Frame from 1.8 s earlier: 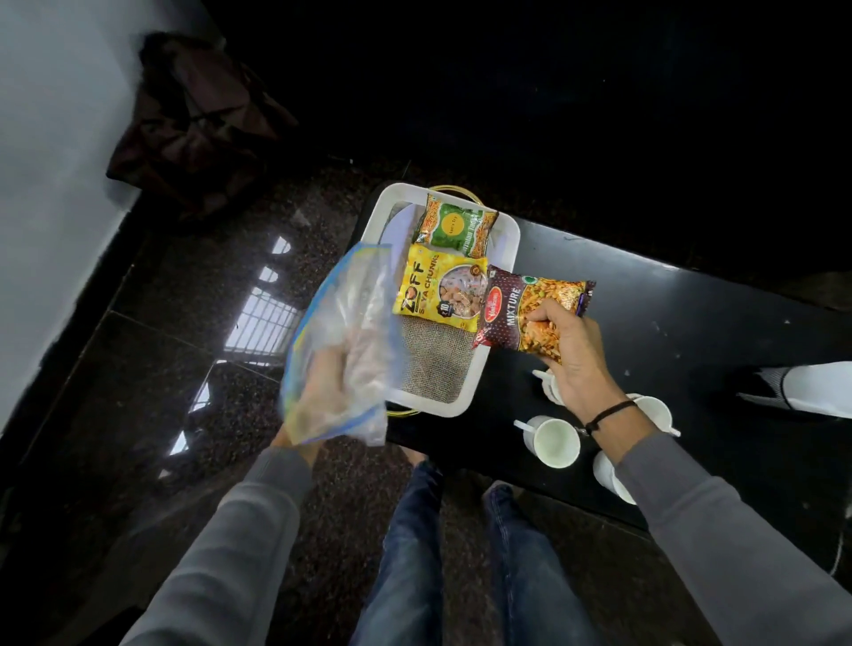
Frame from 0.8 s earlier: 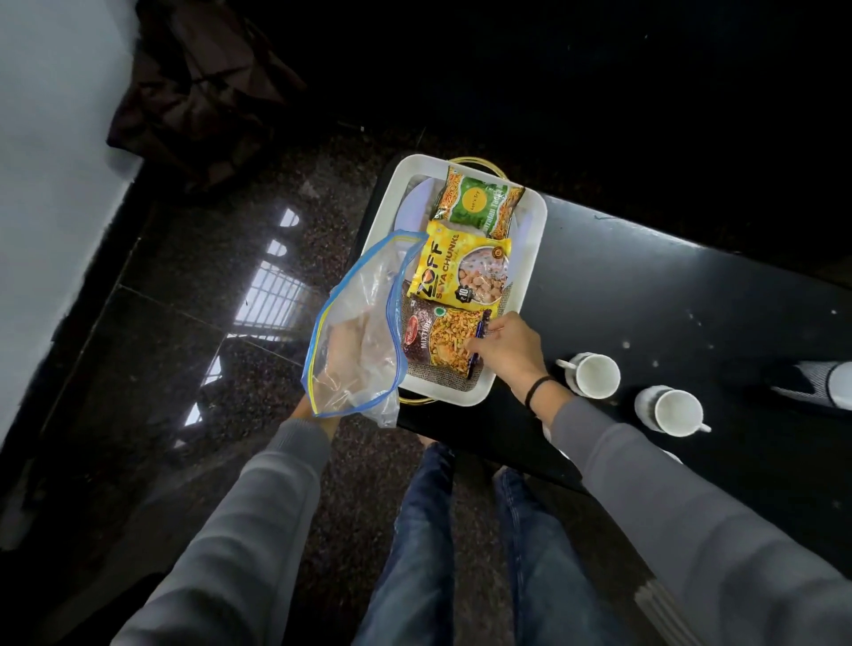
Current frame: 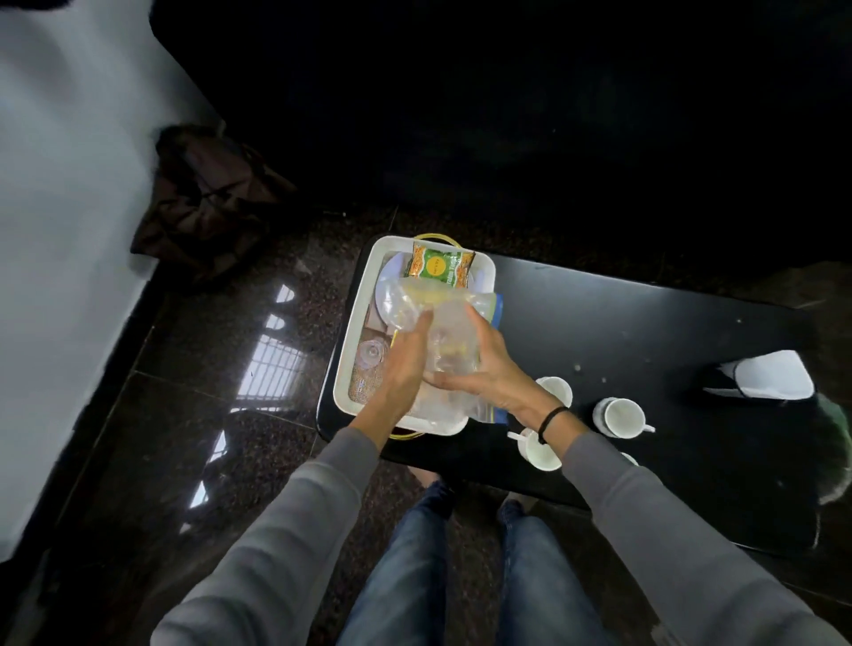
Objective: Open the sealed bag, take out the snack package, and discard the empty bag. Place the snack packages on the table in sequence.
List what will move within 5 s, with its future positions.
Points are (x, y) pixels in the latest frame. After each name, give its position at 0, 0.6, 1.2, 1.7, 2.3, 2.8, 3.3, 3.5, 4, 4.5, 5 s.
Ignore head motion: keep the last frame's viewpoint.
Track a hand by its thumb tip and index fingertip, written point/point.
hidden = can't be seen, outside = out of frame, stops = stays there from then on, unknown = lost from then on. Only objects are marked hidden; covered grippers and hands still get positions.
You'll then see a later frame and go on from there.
clear zip bag with blue seal: (446, 333) (586, 396) (700, 393) (842, 434) outside outside (824, 435) (824, 435) (824, 435) hidden hidden
left hand: (428, 308)/(447, 322) (546, 355)/(549, 319) (731, 351)/(695, 381) (843, 416)/(839, 432) outside outside (840, 450)/(823, 448) (849, 453)/(844, 452) outside (644, 374)/(650, 373) (447, 351)/(446, 346)
right hand: (425, 377)/(466, 306) (600, 390)/(593, 385) (765, 362)/(735, 357) outside outside outside outside outside outside (668, 363)/(671, 361) (464, 340)/(467, 339)

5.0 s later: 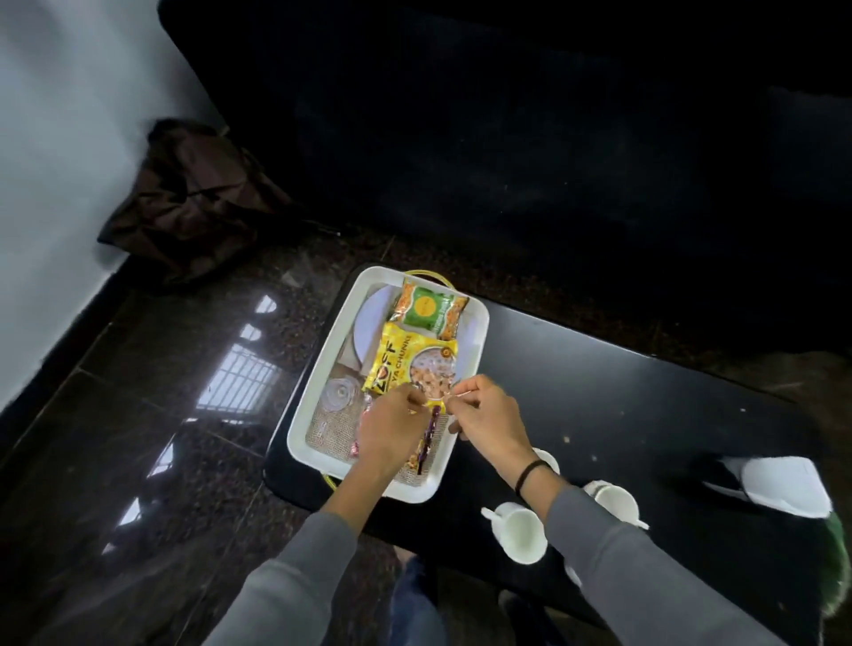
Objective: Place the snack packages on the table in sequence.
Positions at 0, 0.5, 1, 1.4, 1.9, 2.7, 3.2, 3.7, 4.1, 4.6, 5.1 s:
brown Mixture snack packet: (406, 442) (396, 431) (400, 405) (488, 402) (541, 411) (531, 367) stops
yellow Zoff soya chunks packet: (413, 365) (413, 365) (413, 365) (413, 365) (413, 365) (413, 365) (413, 365) (417, 367) (415, 376) (395, 371) (432, 397)
left hand: (425, 407)/(425, 401) (383, 411)/(373, 439) (394, 412)/(382, 397) (479, 379)/(476, 356) (543, 398)/(534, 407) (521, 360)/(509, 328) (529, 386)/(536, 344) (407, 370)/(369, 361) (406, 372)/(392, 368) (394, 359)/(387, 354) (426, 371)/(422, 373)
right hand: (447, 397)/(451, 397) (408, 431)/(436, 416) (406, 435)/(453, 402) (474, 427)/(485, 397) (550, 403)/(537, 420) (549, 374)/(565, 364) (533, 378)/(541, 349) (444, 369)/(453, 360) (440, 352)/(446, 359) (425, 387)/(429, 371) (442, 368)/(440, 386)

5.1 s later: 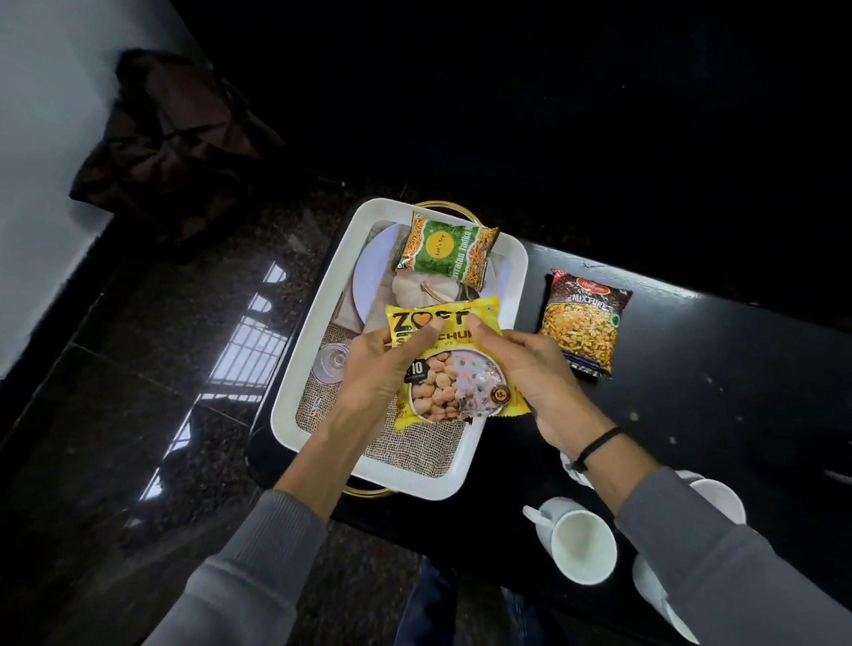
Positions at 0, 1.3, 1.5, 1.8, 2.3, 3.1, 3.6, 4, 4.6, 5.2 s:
yellow Zoff soya chunks packet: (453, 364) (637, 347) (676, 348) (710, 353) (683, 352) (675, 350) stops
green snack packet: (446, 249) (446, 249) (446, 249) (446, 249) (446, 249) (446, 249) (446, 249) (435, 252) (417, 277) (581, 323)
left hand: (444, 327)/(438, 332) (667, 380)/(630, 344) (682, 401)/(648, 347) (688, 392)/(666, 356) (655, 379)/(639, 342) (623, 348)/(616, 328) (418, 299)/(417, 278) (420, 264)/(420, 287) (427, 288)/(412, 273) (581, 332)/(565, 331)
right hand: (466, 323)/(464, 348) (665, 350)/(647, 346) (706, 347)/(688, 349) (723, 364)/(736, 356) (713, 365)/(730, 345) (658, 338)/(659, 332) (471, 274)/(472, 273) (434, 273)/(447, 239) (422, 273)/(437, 266) (585, 298)/(560, 316)

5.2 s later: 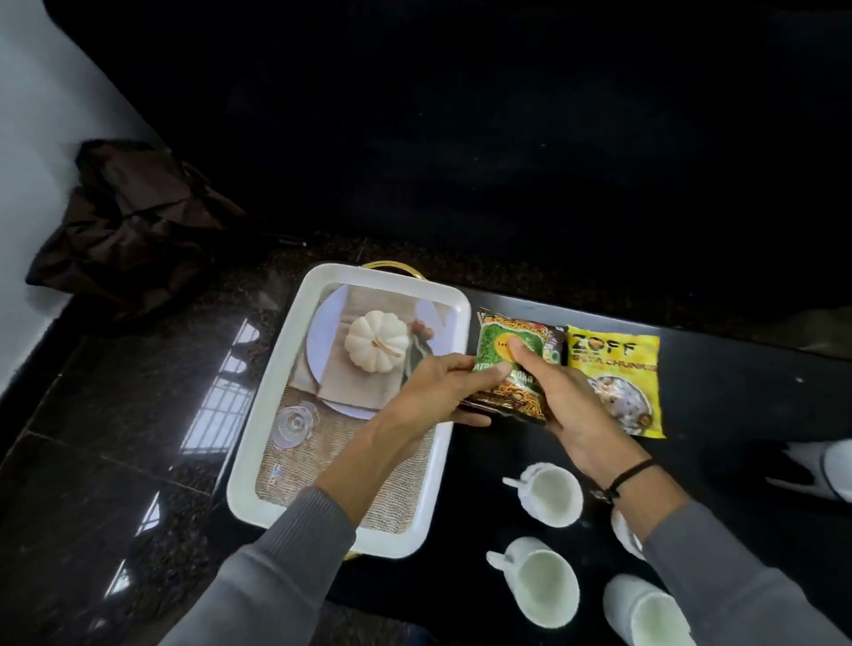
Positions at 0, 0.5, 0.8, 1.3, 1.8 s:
green snack packet: (511, 364) (696, 396) (720, 395) (695, 390) (695, 386)
left hand: (507, 373)/(496, 372) (693, 392)/(678, 398) (723, 396)/(697, 394) (696, 422)/(674, 382) (674, 416)/(680, 366)
right hand: (506, 342)/(493, 358) (715, 379)/(685, 393) (745, 383)/(739, 393) (716, 402)/(733, 387) (711, 409)/(714, 387)

